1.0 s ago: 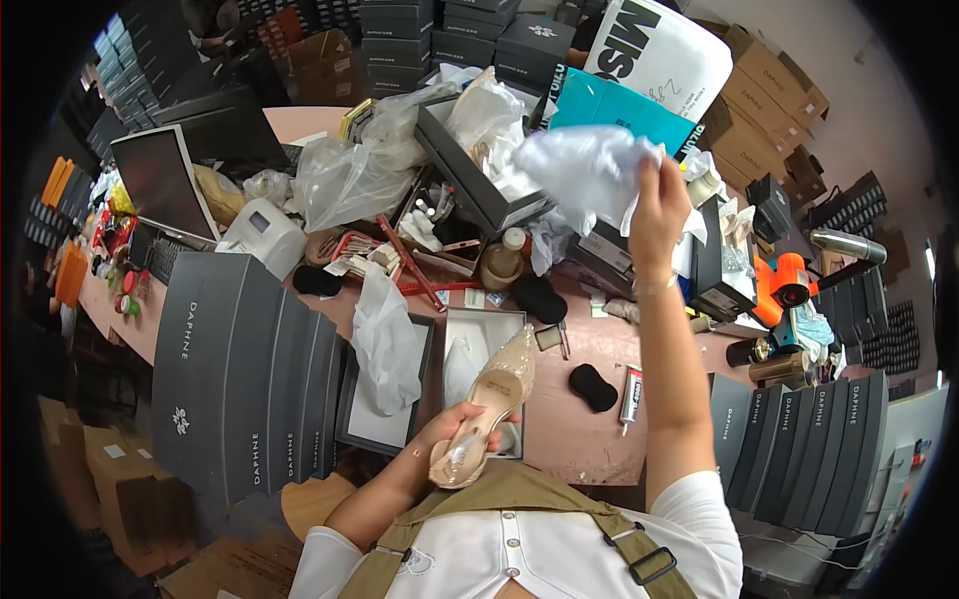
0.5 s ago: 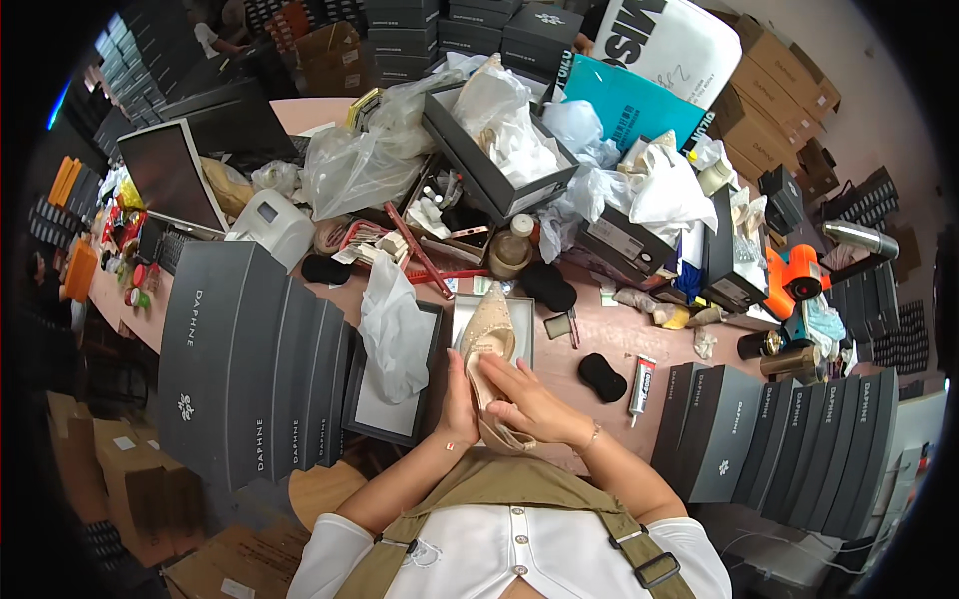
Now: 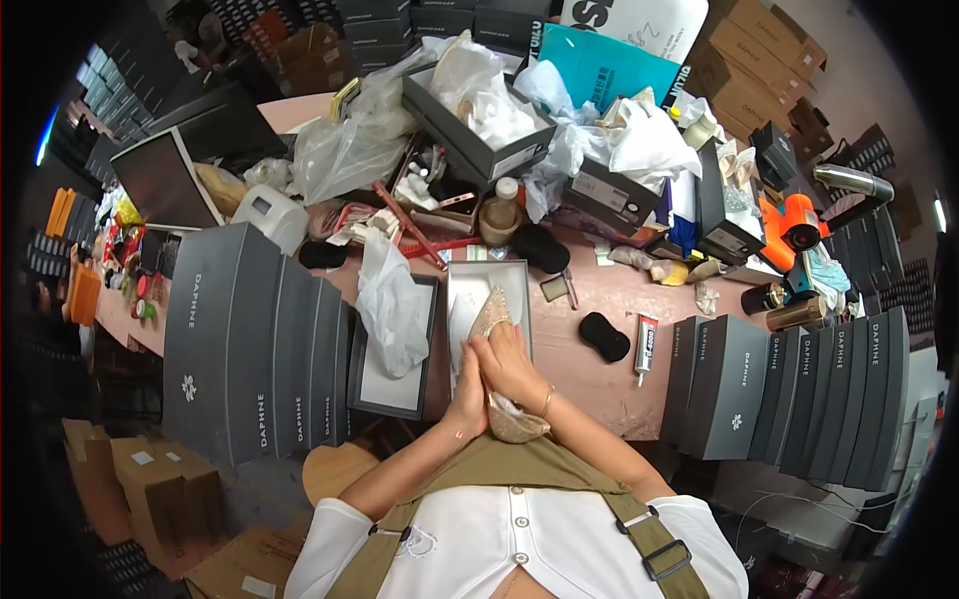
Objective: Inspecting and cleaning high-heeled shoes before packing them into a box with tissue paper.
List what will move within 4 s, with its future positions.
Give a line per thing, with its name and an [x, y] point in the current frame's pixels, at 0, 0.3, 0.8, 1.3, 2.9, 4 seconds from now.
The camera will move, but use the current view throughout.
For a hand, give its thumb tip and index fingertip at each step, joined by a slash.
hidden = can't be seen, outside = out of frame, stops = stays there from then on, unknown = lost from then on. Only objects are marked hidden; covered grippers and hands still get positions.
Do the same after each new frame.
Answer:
gold glitter high-heeled shoe: [502, 364] [498, 383] [494, 370] [477, 371] [411, 362] [475, 392]
left hand: [463, 343]/[495, 336] [463, 362]/[495, 355] [489, 375]/[494, 356] [473, 376]/[488, 360] [418, 346]/[462, 340] [483, 374]/[509, 394]
right hand: [470, 352]/[484, 338] [490, 357]/[481, 357] [550, 350]/[549, 313] [537, 363]/[533, 327] [479, 386]/[492, 378] [524, 330]/[502, 314]

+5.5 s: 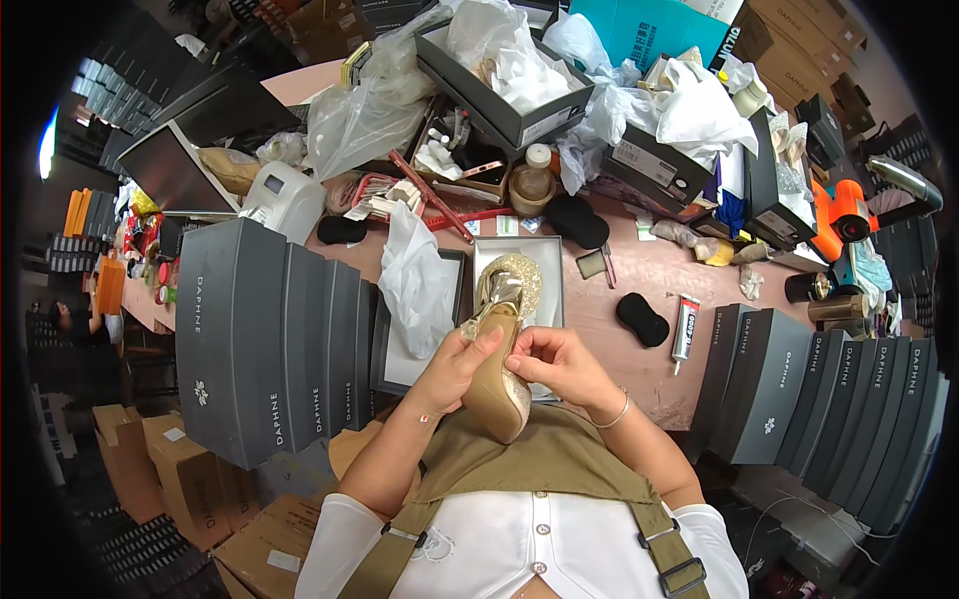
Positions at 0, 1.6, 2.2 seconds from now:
gold glitter high-heeled shoe: [499, 352] [476, 334] [467, 350]
left hand: [495, 326]/[515, 324] [461, 320]/[473, 322] [453, 333]/[464, 334]
right hand: [509, 360]/[512, 364] [516, 258]/[509, 240] [455, 201]/[457, 195]

